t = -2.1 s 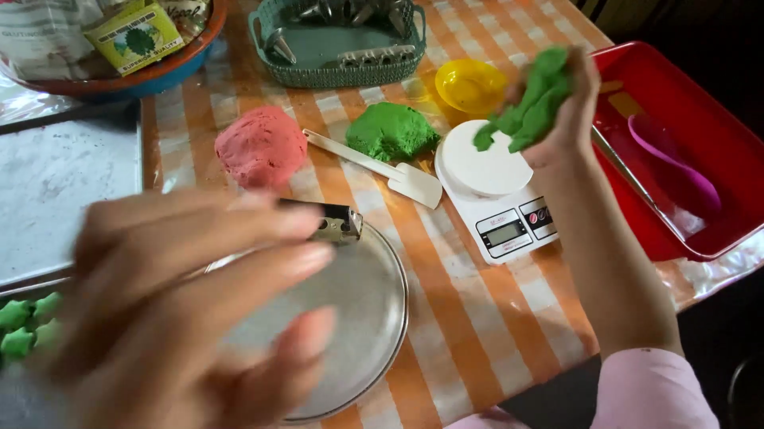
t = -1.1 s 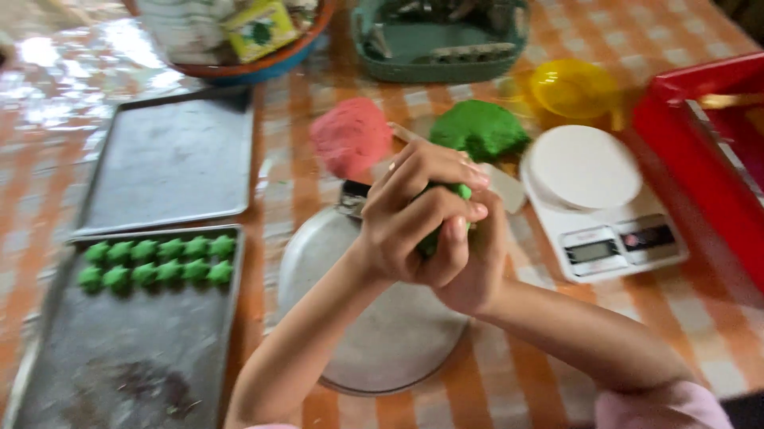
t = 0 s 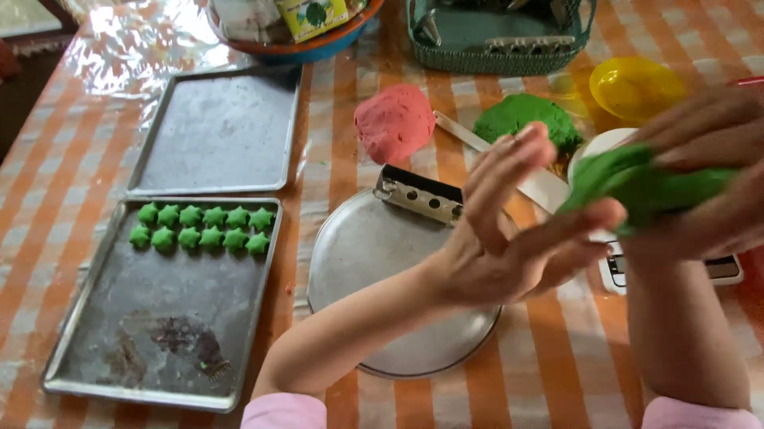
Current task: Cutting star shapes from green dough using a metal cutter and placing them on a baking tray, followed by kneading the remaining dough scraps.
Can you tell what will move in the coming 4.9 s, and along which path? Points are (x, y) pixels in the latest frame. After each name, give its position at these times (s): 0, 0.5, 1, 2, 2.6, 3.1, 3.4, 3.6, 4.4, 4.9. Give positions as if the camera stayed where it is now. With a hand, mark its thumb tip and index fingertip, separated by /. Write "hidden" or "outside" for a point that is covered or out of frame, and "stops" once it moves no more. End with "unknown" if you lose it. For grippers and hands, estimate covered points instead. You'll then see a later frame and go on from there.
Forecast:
kneaded piece of green dough: (639, 188) (479, 215) (402, 203) (419, 199) (447, 201) (482, 179) (569, 205) (577, 193) (553, 199) (563, 177)
left hand: (623, 247)/(609, 203) (438, 148)/(464, 179) (308, 116)/(366, 156) (444, 89)/(447, 143) (428, 109)/(437, 153) (509, 176)/(480, 128) (579, 251)/(535, 165) (559, 232)/(518, 200) (538, 194)/(534, 188) (545, 222)/(522, 194)
right hand: (692, 183)/(661, 192) (499, 249)/(502, 207) (456, 219)/(415, 181) (452, 223)/(455, 209) (502, 223)/(471, 179) (531, 191)/(487, 162) (672, 139)/(662, 125) (694, 144)/(623, 151) (572, 164)/(605, 162) (614, 141)/(620, 162)

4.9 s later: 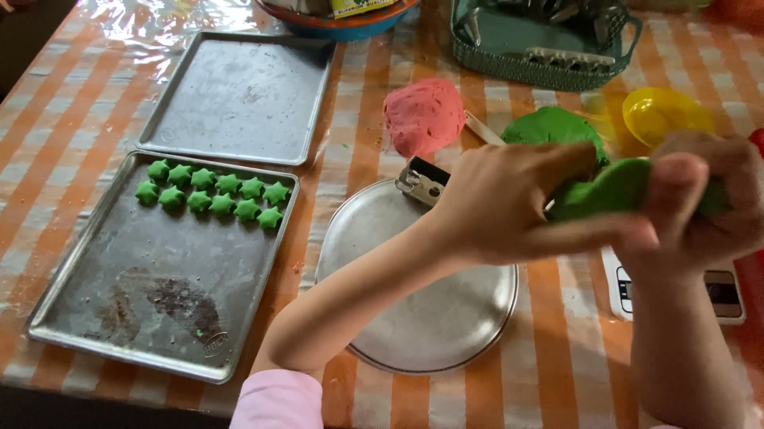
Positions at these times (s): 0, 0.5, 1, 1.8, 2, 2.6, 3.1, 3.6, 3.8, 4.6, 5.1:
kneaded piece of green dough: (621, 193) (592, 225) (639, 226) (615, 215) (613, 219) (630, 195) (615, 227) (624, 216) (626, 235) (502, 219) (408, 245)
metal multi-star cutter: (425, 184) (425, 184) (425, 184) (425, 184) (425, 184) (425, 184) (425, 184) (425, 184) (425, 184) (425, 184) (418, 167)
left hand: (617, 235)/(576, 204) (613, 252)/(539, 237) (630, 258)/(563, 233) (634, 276)/(548, 229) (625, 267)/(540, 241) (625, 268)/(547, 230) (582, 258)/(556, 235) (604, 250)/(559, 230) (575, 244)/(545, 241) (604, 383)/(490, 273) (362, 265)/(353, 260)
right hand: (677, 164)/(670, 188) (607, 196)/(587, 186) outside/(701, 222) (660, 210)/(629, 197) (681, 181)/(630, 187) (692, 199)/(656, 196) (713, 206)/(610, 179) (658, 224)/(655, 191) (684, 232)/(641, 196) (509, 168)/(521, 161) (405, 207)/(400, 193)

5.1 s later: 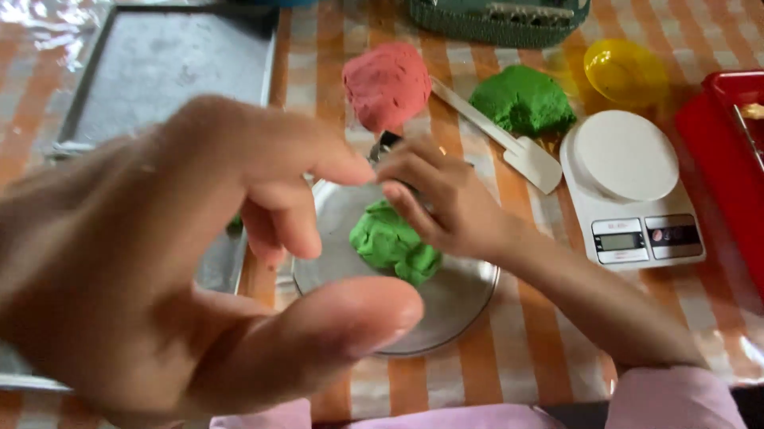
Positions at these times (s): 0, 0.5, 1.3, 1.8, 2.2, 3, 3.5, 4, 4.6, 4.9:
kneaded piece of green dough: (394, 241) (394, 241) (399, 257) (401, 263) (397, 240) (409, 256) (410, 265) (424, 255) (428, 275) (435, 264)
metal multi-star cutter: (396, 153) (401, 167) (420, 161) (444, 147) stops
left hand: (346, 270)/(334, 265) (338, 229)/(377, 190) (449, 241)/(441, 244) (403, 258)/(402, 220) (398, 271)/(398, 269) (425, 173)/(444, 175) (411, 192)/(412, 179) (465, 294)/(432, 188) (472, 301)/(448, 206) (473, 310)/(445, 206)
right hand: (384, 196)/(375, 181) (316, 257)/(297, 211) (453, 154)/(433, 149) (417, 264)/(416, 226) (424, 261)/(432, 259) (456, 231)/(445, 211) (419, 249)/(428, 229) (426, 227)/(415, 194) (414, 211)/(398, 180) (452, 177)/(406, 161)

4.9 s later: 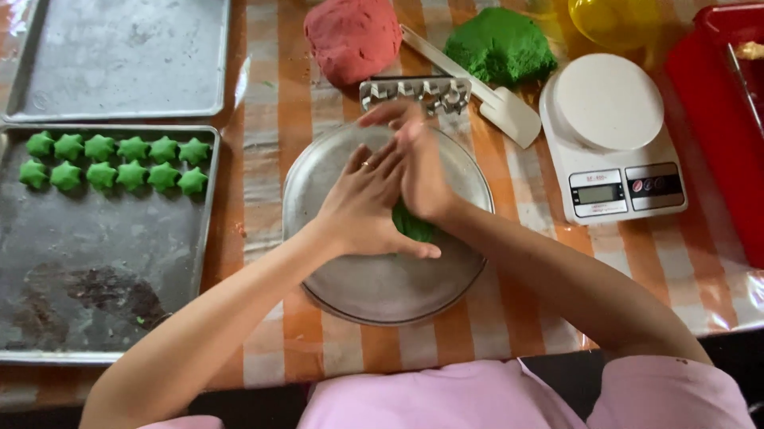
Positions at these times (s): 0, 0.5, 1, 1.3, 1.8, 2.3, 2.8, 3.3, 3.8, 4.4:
kneaded piece of green dough: (403, 218) (398, 216) (393, 210) (385, 216) (402, 228) (374, 239) (373, 240) (363, 247) (369, 253) (375, 216)
round metal plate: (388, 220) (388, 220) (388, 220) (388, 220) (405, 228) (412, 234) (412, 240) stops
left hand: (443, 263)/(417, 159) (441, 250)/(405, 172) (385, 252)/(381, 223) (375, 247)/(376, 221) (386, 257)/(367, 201) (370, 230)/(359, 226) (368, 220)/(364, 205) (376, 232)/(366, 216) (328, 199)/(327, 204) (347, 219)/(350, 222)
right hand: (411, 120)/(368, 110) (362, 128)/(365, 114) (406, 187)/(405, 172) (380, 218)/(388, 173) (372, 215)/(397, 191) (408, 231)/(387, 198) (380, 210)/(373, 202) (374, 219)/(368, 202) (359, 215)/(357, 202) (374, 190)/(381, 187)

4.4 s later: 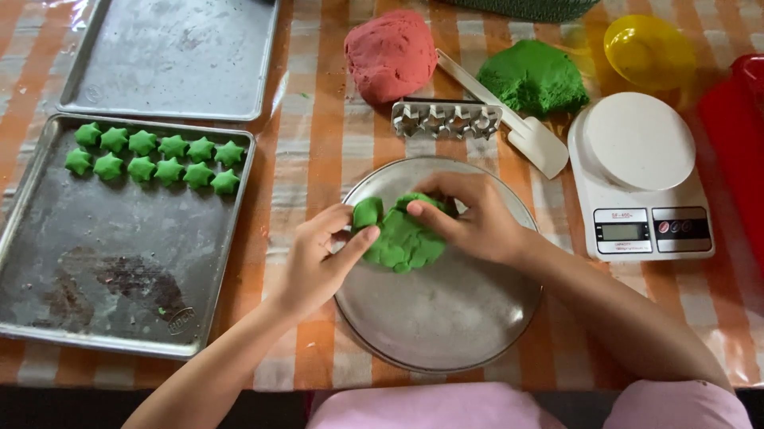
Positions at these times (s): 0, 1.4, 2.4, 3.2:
kneaded piece of green dough: (401, 232) (407, 260) (392, 269) (404, 258)
round metal plate: (437, 263) (443, 281) (435, 280) (435, 281)
left hand: (373, 233)/(375, 235) (390, 242)/(382, 240) (384, 238)/(382, 212) (386, 233)/(388, 221)
right hand: (403, 208)/(410, 205) (390, 246)/(391, 220) (371, 266)/(374, 239) (417, 226)/(410, 232)

